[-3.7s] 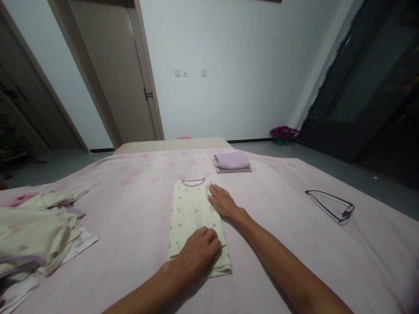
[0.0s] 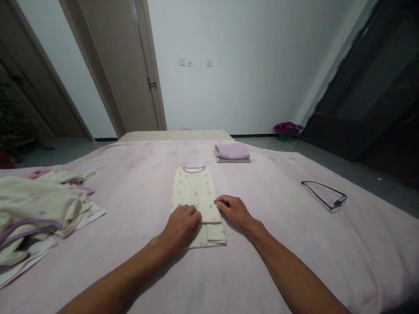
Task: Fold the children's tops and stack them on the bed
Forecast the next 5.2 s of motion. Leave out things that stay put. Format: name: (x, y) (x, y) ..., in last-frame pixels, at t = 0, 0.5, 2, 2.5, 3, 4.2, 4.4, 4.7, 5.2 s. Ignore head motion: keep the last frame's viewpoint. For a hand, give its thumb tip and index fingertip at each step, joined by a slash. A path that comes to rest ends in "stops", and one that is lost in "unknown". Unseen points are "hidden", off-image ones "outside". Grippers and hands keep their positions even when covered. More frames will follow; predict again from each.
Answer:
left hand: (197, 222)/(198, 224) (195, 226)/(198, 226) (175, 171)/(171, 165) (177, 169)/(175, 163) (177, 170)/(175, 164) (177, 215)/(186, 208) (169, 221)/(178, 218) stops
right hand: (218, 204)/(215, 204) (218, 211)/(214, 209) (209, 214)/(203, 209) (210, 213)/(204, 208) (210, 213)/(204, 208) (218, 204)/(212, 205) (223, 208)/(212, 208) (222, 210)/(211, 211) (218, 210)/(209, 206)

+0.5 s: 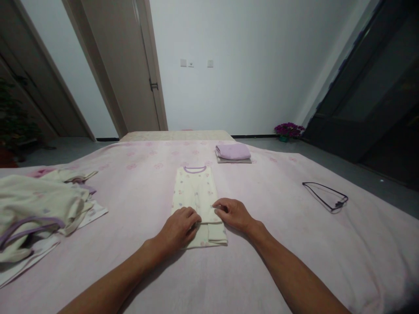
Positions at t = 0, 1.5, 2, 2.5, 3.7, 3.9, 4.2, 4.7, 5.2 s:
left hand: (196, 225)/(199, 226) (176, 171)/(173, 164) (178, 169)/(176, 163) (178, 170)/(176, 164) (178, 214)/(187, 207) (170, 220)/(179, 217) (170, 222)/(178, 218) (171, 222)/(178, 219) (174, 220)/(181, 219)
right hand: (219, 211)/(215, 209) (210, 214)/(204, 208) (211, 213)/(205, 208) (211, 213)/(205, 208) (219, 204)/(213, 205) (224, 208)/(213, 207) (223, 210)/(212, 211) (219, 210)/(210, 206) (215, 211)/(207, 203)

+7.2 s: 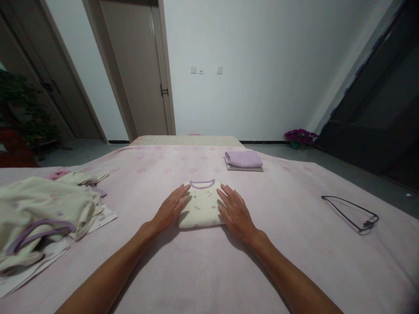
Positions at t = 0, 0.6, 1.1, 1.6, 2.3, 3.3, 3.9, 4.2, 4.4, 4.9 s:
cream patterned child's top with purple collar: (203, 206) (202, 206) (202, 204) (201, 220) (201, 197) (204, 196) (203, 215) stops
left hand: (187, 199)/(191, 188) (176, 217)/(188, 203) (183, 222)/(189, 201) (179, 220)/(187, 208) (184, 196)/(183, 199) (184, 203)/(185, 196) (166, 206)/(172, 201) (179, 197)/(174, 186) (184, 195)/(177, 189) (183, 198)/(182, 195)
right hand: (222, 208)/(217, 193) (232, 224)/(217, 209) (230, 219)/(220, 209) (229, 219)/(221, 203) (223, 197)/(220, 195) (225, 206)/(223, 201) (240, 202)/(232, 195) (226, 195)/(224, 186) (220, 196)/(221, 186) (222, 198)/(222, 194)

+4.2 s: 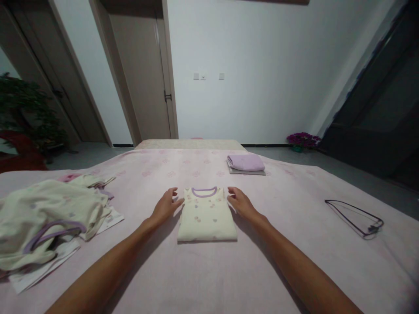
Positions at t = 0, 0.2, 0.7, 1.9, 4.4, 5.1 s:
cream patterned child's top with purple collar: (207, 216) (207, 216) (207, 216) (203, 224) (252, 150) (249, 153)
left hand: (182, 200)/(177, 189) (187, 197)/(180, 192) (186, 201)/(186, 197) (188, 245)/(198, 220) (192, 205)/(193, 195) (192, 205)/(193, 196)
right hand: (229, 198)/(226, 189) (223, 199)/(224, 189) (224, 201)/(224, 197) (216, 231)/(215, 220) (250, 155)/(250, 151) unknown

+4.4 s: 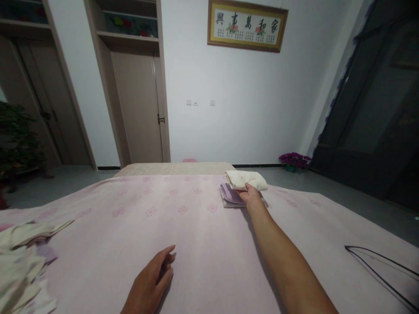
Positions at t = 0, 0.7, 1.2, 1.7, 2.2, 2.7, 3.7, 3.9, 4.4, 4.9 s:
cream patterned child's top with purple collar: (246, 180) (244, 186) (242, 192) stops
cream patterned long-sleeve top with purple collar: (18, 279) (18, 279) (18, 279) (18, 279) (18, 279) (18, 279) outside outside (175, 271) (175, 269)
left hand: (169, 270)/(173, 250) (169, 269)/(173, 250) (172, 272)/(178, 259) (168, 274)/(178, 267) (163, 280)/(174, 272) (163, 278)/(173, 272) outside outside (161, 281)/(172, 264) (144, 266)/(150, 251)

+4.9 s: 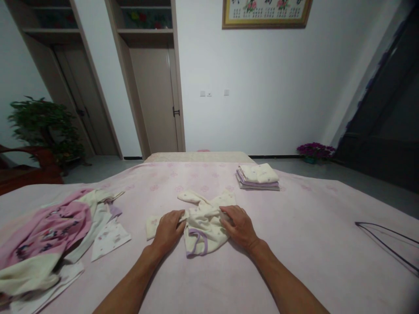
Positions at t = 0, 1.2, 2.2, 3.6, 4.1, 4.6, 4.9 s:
cream patterned long-sleeve top with purple collar: (206, 225) (203, 228) (213, 222) (211, 239) (213, 239) stops
left hand: (183, 221)/(186, 213) (179, 231)/(190, 229) (182, 223)/(187, 220) (184, 190)/(185, 185) (202, 215)/(202, 206) stops
right hand: (224, 219)/(221, 210) (227, 227)/(216, 213) (238, 214)/(240, 214) (248, 188)/(248, 192) (270, 207)/(271, 210) (272, 196)/(269, 192) (234, 209)/(234, 200)

